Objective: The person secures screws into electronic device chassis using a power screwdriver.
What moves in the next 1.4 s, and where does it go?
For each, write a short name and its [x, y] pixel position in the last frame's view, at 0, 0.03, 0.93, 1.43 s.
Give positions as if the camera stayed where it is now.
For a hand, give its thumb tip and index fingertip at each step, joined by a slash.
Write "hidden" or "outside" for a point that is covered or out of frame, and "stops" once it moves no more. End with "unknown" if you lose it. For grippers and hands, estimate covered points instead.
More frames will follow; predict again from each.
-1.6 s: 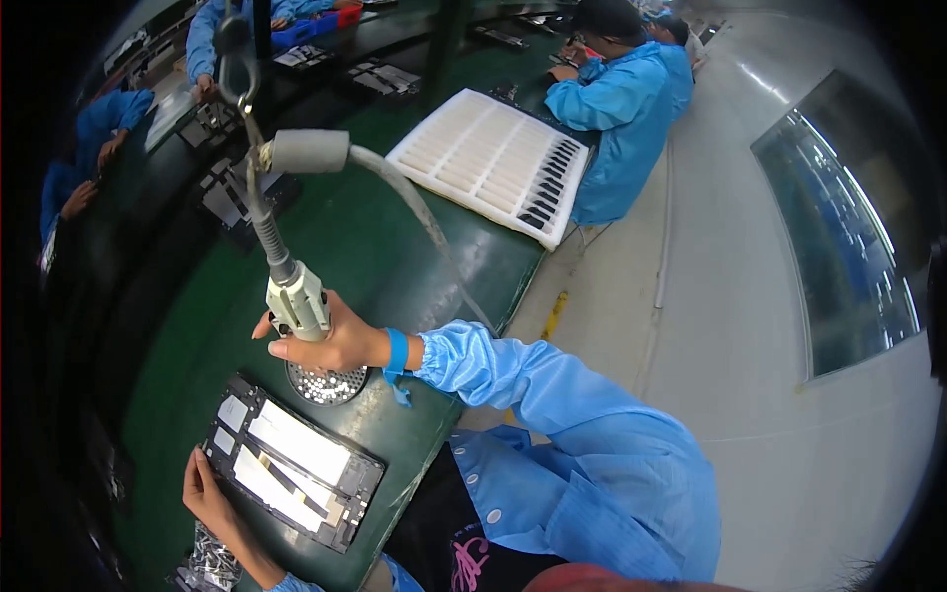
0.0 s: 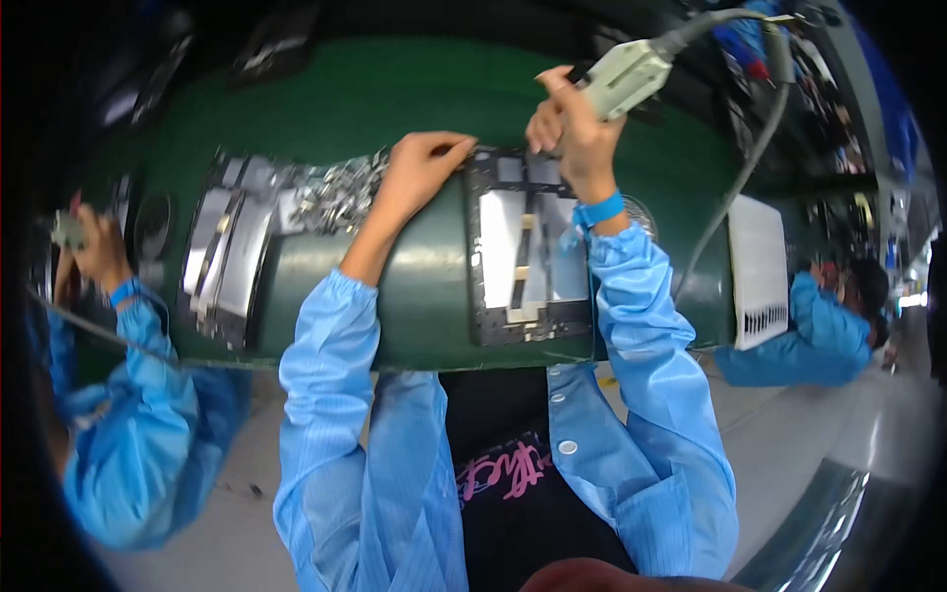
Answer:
pale gray power screwdriver: [620, 83] [600, 73] [527, 72] [525, 74]
black tablet chassis with silver panel: [530, 246] [524, 244] [506, 253] [505, 252]
right hand: [549, 84]/[540, 85] [537, 73]/[527, 74] [471, 77]/[459, 81] [469, 78]/[460, 81]

